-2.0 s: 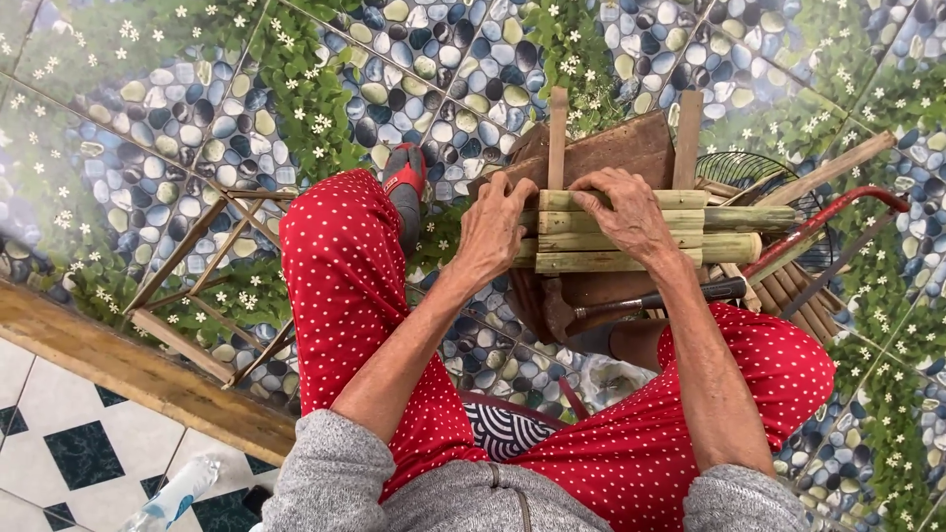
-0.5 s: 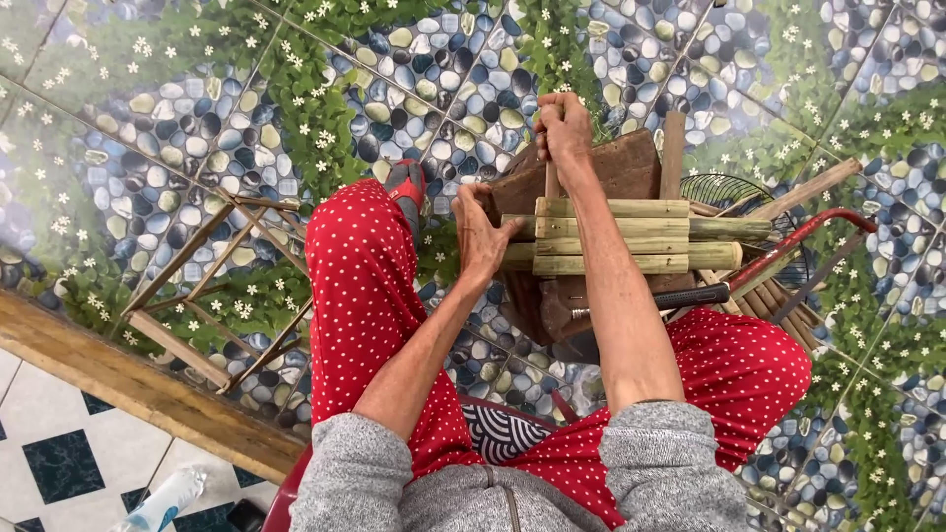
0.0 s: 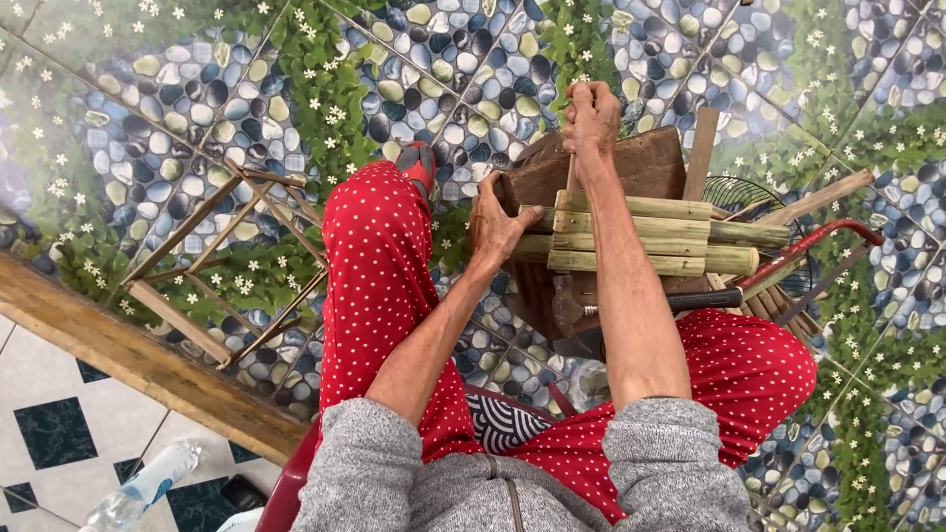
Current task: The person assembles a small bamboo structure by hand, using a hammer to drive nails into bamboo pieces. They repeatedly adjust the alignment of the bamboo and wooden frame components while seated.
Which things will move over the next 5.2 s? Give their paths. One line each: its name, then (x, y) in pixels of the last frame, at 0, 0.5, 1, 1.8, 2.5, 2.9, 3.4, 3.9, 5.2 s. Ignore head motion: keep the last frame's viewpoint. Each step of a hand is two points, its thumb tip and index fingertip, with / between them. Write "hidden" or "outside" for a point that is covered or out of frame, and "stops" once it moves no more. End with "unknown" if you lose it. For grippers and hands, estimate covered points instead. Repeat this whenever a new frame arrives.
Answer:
dark green bamboo pole: (730, 233) (735, 234) (738, 242) (734, 240) (735, 235) (737, 239) (736, 236) (733, 228) (741, 208)
left hand: (539, 211)/(496, 171) (540, 210)/(499, 171) (543, 208)/(498, 171) (543, 211)/(526, 202) (537, 218)/(533, 207) (540, 214)/(532, 206) (540, 193)/(542, 187) (620, 139)/(625, 125) (736, 113)/(742, 92)
right hand: (579, 83)/(574, 92) (583, 76)/(577, 89) (590, 75)/(586, 89) (593, 75)/(587, 87) (595, 72)/(588, 85) (597, 71)/(590, 86) (592, 78)/(584, 79) (782, 172)/(796, 160) (773, 204)/(777, 195)

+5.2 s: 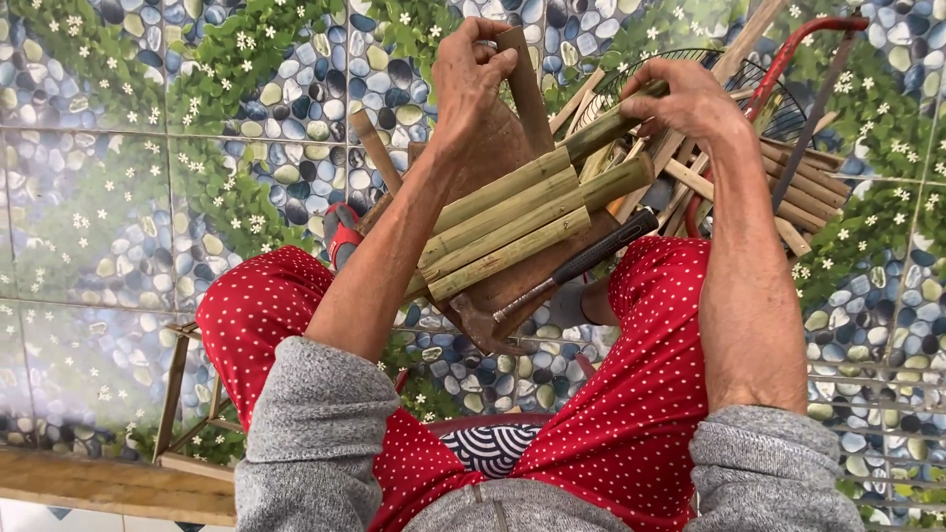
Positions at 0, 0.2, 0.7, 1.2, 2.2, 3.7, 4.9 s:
bamboo slat panel with two wooden legs: (503, 219) (501, 222) (505, 225) (502, 222) (488, 215) (484, 219) (478, 226)
dark green bamboo pole: (588, 139) (586, 142) (586, 143) (567, 134) (572, 138) (571, 141) (567, 144)
left hand: (512, 56)/(506, 30) (511, 55)/(508, 35) (519, 60)/(519, 38) (516, 55)/(515, 33) (408, 276)/(377, 241) (377, 278)/(378, 232) (406, 278)/(381, 241)
right hand: (626, 111)/(626, 99) (624, 100)/(625, 90) (622, 103)/(625, 95) (610, 97)/(611, 92) (646, 108)/(651, 102) (480, 211)/(468, 181) (471, 222)/(468, 189)

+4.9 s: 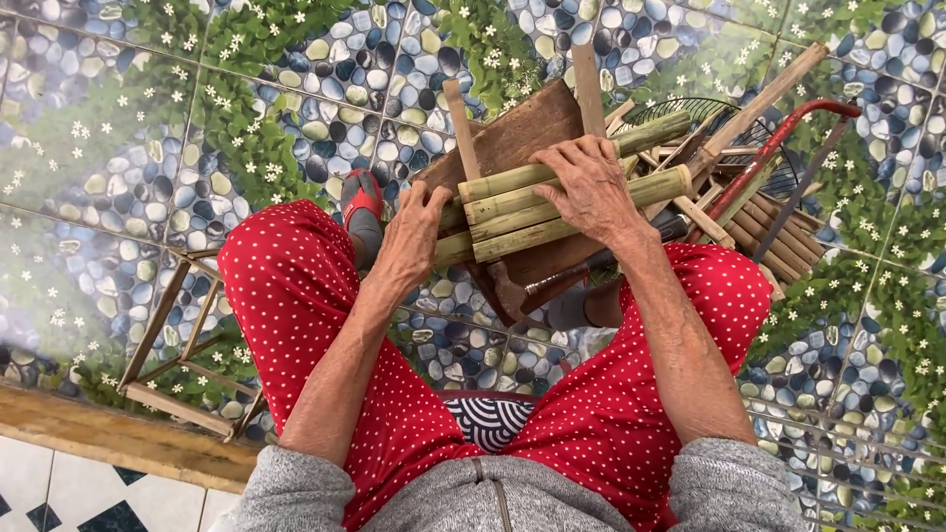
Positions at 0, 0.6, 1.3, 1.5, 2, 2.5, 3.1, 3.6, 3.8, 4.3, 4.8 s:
bamboo slat panel with two wooden legs: (532, 199) (529, 207) (541, 203) (544, 202) (545, 197) (546, 198) (534, 201) (555, 187) (548, 199) (566, 194) (576, 194)
dark green bamboo pole: (633, 140) (637, 142) (612, 149) (616, 145) (674, 138) (678, 134) (662, 144) (649, 153) stops
left hand: (452, 236)/(437, 195) (457, 269)/(448, 207) (465, 191)/(452, 179) (463, 192)/(460, 187) (464, 194)/(460, 185) (466, 196)/(458, 184) (463, 205)/(452, 179) (551, 195)/(547, 139) (546, 196)/(541, 142) (574, 200)/(556, 147) (582, 195)/(567, 147)
right hand: (533, 191)/(538, 160) (527, 191)/(541, 168) (585, 127)/(602, 125) (586, 128)/(604, 128) (585, 114)/(602, 114) (586, 116)/(602, 117) (598, 110)/(614, 97) (593, 104)/(594, 96) (599, 108)/(597, 105) (751, 82)/(715, 73) (601, 239)/(599, 218)

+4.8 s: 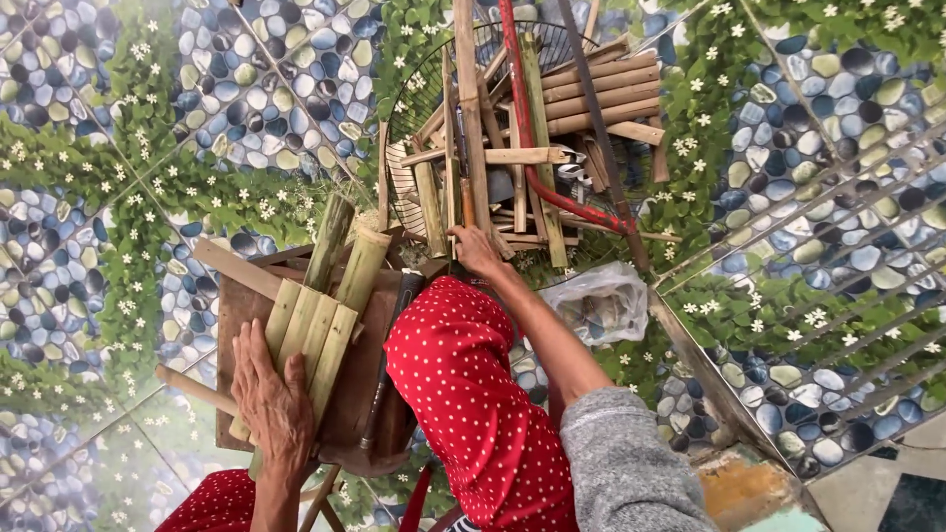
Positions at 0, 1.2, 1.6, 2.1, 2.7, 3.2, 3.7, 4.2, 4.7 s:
bamboo slat panel with two wooden legs: (299, 347) (299, 340) (301, 337) (307, 336) (301, 342) (286, 374) (273, 386) (273, 386) (280, 380)
flat light brown wooden strip: (517, 170) (517, 170) (517, 170) (521, 157) (515, 215) (297, 203) (230, 162) (294, 156) (240, 245)
left hand: (291, 354)/(254, 323) (292, 348)/(252, 318) (293, 347)/(253, 316) (298, 345)/(259, 316) (305, 342)/(259, 312) (279, 348)/(235, 321) (138, 430)/(122, 412) (176, 383)/(175, 365) (168, 387)/(165, 369)
right hand: (463, 248)/(444, 233) (501, 219)/(497, 219) (565, 256)/(575, 232) (524, 220)/(514, 210) (542, 299)/(535, 272) (405, 235)/(395, 206) (269, 156)/(279, 154) (327, 131)/(328, 128) (258, 205)/(266, 208)

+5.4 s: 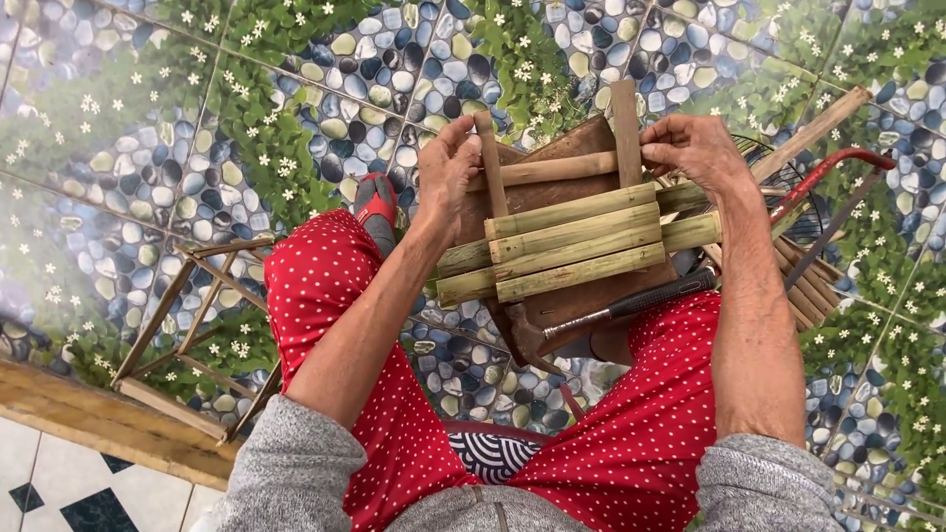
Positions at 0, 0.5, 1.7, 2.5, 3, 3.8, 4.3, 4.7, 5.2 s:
flat light brown wooden strip: (559, 168) (556, 184) (554, 195) (555, 197) (555, 195) (556, 194) (538, 191) (518, 197) (541, 197)
left hand: (477, 136)/(470, 116) (478, 177)/(473, 134) (486, 206)/(468, 196) (478, 205)/(469, 193) (462, 201)/(467, 187) (465, 201)/(470, 188) (457, 187)/(472, 178) (445, 195)/(453, 202) (529, 279)/(533, 263)
right hand: (642, 152)/(645, 138) (640, 159)/(640, 147) (644, 168)/(643, 162) (643, 175)/(640, 165) (641, 170)/(640, 158) (644, 164)/(640, 147) (554, 299)/(559, 291) (548, 310)/(554, 304) (554, 301)/(559, 295)

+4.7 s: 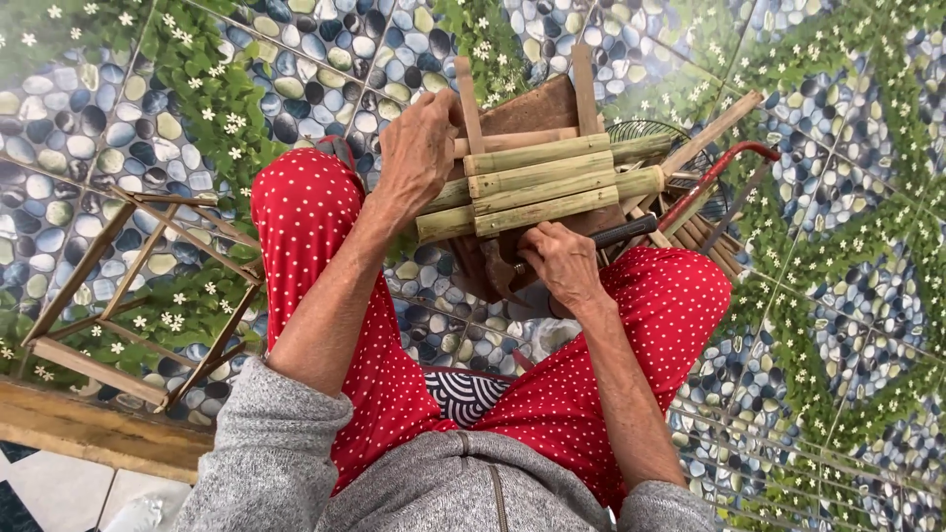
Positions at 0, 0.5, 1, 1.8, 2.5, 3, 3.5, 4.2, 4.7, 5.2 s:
flat light brown wooden strip: (498, 142) (518, 146) stops
claw hammer with black grip: (594, 241) (594, 241) (594, 241) (569, 256) (574, 263) (595, 273) (599, 219) (556, 202) (550, 200) (531, 211)
left hand: (441, 122)/(448, 130) (515, 207)/(518, 193) (540, 215)/(537, 208) (489, 162)/(484, 159) (484, 163)/(479, 163) (487, 165)/(479, 165) (490, 167)/(482, 168) stops
right hand: (522, 250)/(528, 244) (536, 228)/(541, 222) (535, 214)/(547, 203) (535, 280)/(543, 255) (533, 289)/(543, 263) (563, 296)/(569, 280) (580, 209)/(583, 195) (545, 192)/(542, 188) (544, 186)/(538, 187) (525, 202)/(526, 202)

